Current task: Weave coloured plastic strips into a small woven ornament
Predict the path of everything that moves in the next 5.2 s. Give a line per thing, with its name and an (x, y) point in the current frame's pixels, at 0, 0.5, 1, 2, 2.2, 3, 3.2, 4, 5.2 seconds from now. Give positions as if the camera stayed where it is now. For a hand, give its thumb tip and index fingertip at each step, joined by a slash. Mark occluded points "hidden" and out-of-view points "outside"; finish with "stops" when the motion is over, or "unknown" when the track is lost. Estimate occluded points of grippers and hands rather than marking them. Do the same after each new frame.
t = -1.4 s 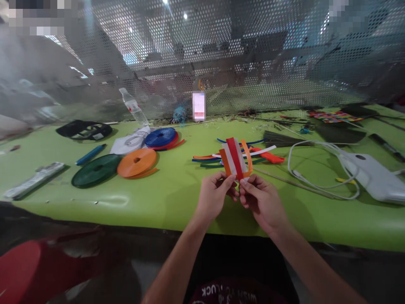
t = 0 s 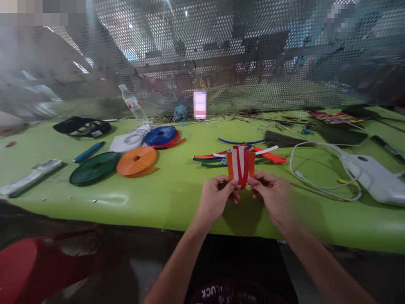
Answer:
red plastic strip: (242, 169) (243, 166) (243, 189) (243, 187) (243, 187) (243, 189) (243, 189) (243, 189) (243, 195)
orange plastic strip: (251, 168) (235, 179) (230, 170) (238, 172) (238, 174) (244, 171) stops
left hand: (241, 179)/(238, 185) (237, 177)/(237, 181) (234, 177)/(233, 176) (234, 173)/(233, 176) (233, 173)/(233, 175) (232, 174)/(230, 175) (232, 175)/(230, 174) (230, 174)/(230, 176) (241, 183)/(235, 182)
right hand: (244, 176)/(246, 180) (243, 180)/(245, 181) (239, 182)/(241, 184) (235, 172)/(243, 181) (235, 173)/(242, 181) (236, 180)/(239, 183) (235, 181)/(238, 185) (233, 176)/(239, 188) (234, 181)/(238, 187)

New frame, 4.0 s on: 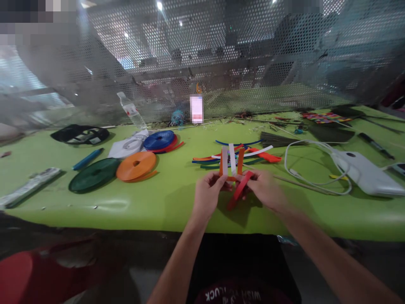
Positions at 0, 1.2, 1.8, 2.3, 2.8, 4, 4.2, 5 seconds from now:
red plastic strip: (241, 187) (241, 193) (241, 194) (242, 194) (244, 193) (244, 198) (244, 200) (247, 207)
orange plastic strip: (239, 170) (240, 171) (243, 168) (241, 167) (242, 168) (248, 170) (248, 171) (249, 174)
left hand: (228, 174)/(229, 176) (239, 182)/(233, 181) (237, 179)/(234, 178) (239, 181)/(235, 181) (237, 177)/(232, 181) (236, 177)/(229, 183) (236, 177)/(228, 183) (237, 177)/(232, 184)
right hand: (231, 176)/(238, 187) (232, 180)/(236, 186) (233, 177)/(235, 182) (233, 176)/(241, 184) (231, 180)/(231, 179) (235, 174)/(237, 180) (234, 177)/(237, 182) (235, 183)/(237, 170)

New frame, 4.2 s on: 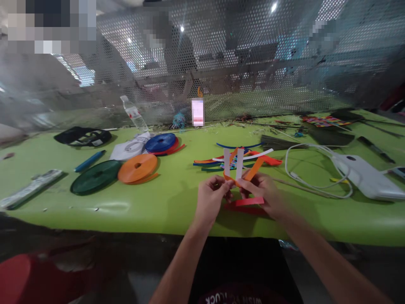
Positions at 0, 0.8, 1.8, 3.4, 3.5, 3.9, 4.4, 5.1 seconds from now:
red plastic strip: (246, 203) (249, 210) (218, 180) (212, 181) (210, 181) (214, 191) (219, 195) (216, 204)
orange plastic strip: (249, 174) (250, 177) (251, 165) (250, 159) (251, 158) (249, 155) (247, 156) (243, 156)
white plastic strip: (234, 166) (234, 169) (238, 165) (239, 159) (238, 159) (236, 155) (234, 156) (231, 155)
left hand: (237, 180)/(229, 186) (238, 180)/(233, 187) (211, 186)/(208, 173) (217, 196)/(205, 199) (215, 194)/(205, 197) (207, 186)/(210, 182) (205, 186)/(211, 181) (198, 180)/(203, 179)
right hand: (235, 180)/(238, 185) (236, 186)/(238, 173) (246, 176)/(246, 174) (244, 167)/(243, 166) (244, 167)/(243, 166) (243, 164)/(243, 164) (240, 165)/(241, 164) (236, 167)/(235, 164)

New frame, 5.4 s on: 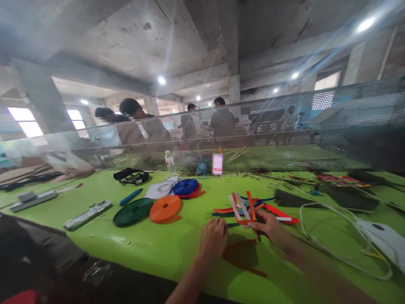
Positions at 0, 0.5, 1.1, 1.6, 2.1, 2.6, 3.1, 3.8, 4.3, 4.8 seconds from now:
orange plastic strip: (252, 213) (262, 208) (263, 210) (264, 219) (256, 212) (248, 211) (244, 203) (243, 202) (246, 206) (248, 209)
white plastic strip: (240, 209) (251, 203) (251, 209) (253, 213) (276, 200) (263, 214) stops
left hand: (223, 226)/(226, 229) (258, 210)/(252, 217) (255, 218)/(248, 221) (251, 216)/(244, 221) (249, 214)/(241, 218) (250, 217)/(245, 223) (248, 212)/(241, 218) (245, 210)/(233, 216) (245, 215)/(239, 221) (244, 216)/(239, 223)
right hand: (245, 223)/(245, 219) (253, 216)/(253, 213) (253, 214)/(255, 218) (252, 222)/(253, 216) (270, 199)/(273, 205) (259, 207)/(261, 213) (257, 209)/(262, 215) (257, 211)/(257, 213) (257, 210)/(258, 208) (256, 211)/(257, 209)

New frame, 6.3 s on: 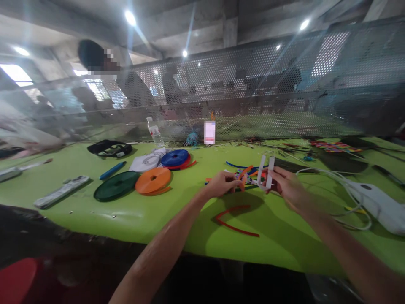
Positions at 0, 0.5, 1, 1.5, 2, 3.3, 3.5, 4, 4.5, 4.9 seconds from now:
orange plastic strip: (244, 177) (242, 182) (246, 181) (241, 178) (240, 180) (250, 191) stops
white plastic strip: (266, 176) (261, 184) (268, 182) (250, 190) (253, 192) (250, 187) (249, 187) (259, 187) (254, 189) (251, 189)
left hand: (246, 182)/(239, 190) (238, 186)/(226, 190) (245, 194)/(234, 195) (234, 193)/(237, 193) (242, 194)/(246, 194) (237, 201)/(248, 199) (236, 201)/(247, 199) (237, 201)/(245, 200) (236, 200)/(246, 200) (237, 199)/(249, 194)
right hand: (265, 171)/(263, 172) (260, 180)/(260, 173) (269, 176)/(268, 170) (250, 184)/(253, 184) (253, 179)/(251, 177) (258, 194)/(252, 195) (258, 195)/(253, 196) (256, 200)/(255, 198) (257, 193)/(256, 185) (259, 198)/(252, 198)

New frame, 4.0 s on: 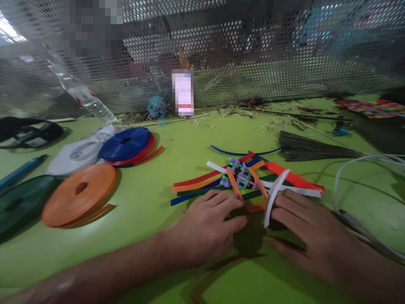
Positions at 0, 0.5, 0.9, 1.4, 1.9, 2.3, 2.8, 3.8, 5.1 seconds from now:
orange plastic strip: (254, 207) (253, 207) (257, 205) (254, 192) (254, 190) (255, 190) (256, 195) (255, 206) (256, 216)
white plastic strip: (273, 198) (263, 206) (256, 204) (248, 192) (247, 191) (248, 192) (249, 195) (250, 197) (251, 209)
multicoloured woven ornament with loose strip ends: (239, 173) (239, 173) (239, 173) (229, 166) (229, 165) (228, 165) (230, 165) (238, 159) (239, 160)
left hand: (231, 225)/(245, 222) (229, 223)/(247, 222) (230, 224)/(252, 214) (231, 224)/(251, 213) (232, 226)/(249, 213) (232, 226)/(251, 212) (233, 227)/(250, 216) (229, 229)/(254, 219) (246, 246)/(259, 234)
right hand: (266, 228)/(264, 222) (270, 214)/(266, 195) (275, 225)/(260, 225) (273, 221)/(252, 214) (281, 222)/(258, 213) (286, 226)/(258, 216) (288, 232)/(260, 222) (285, 215)/(259, 207) (285, 224)/(265, 225)

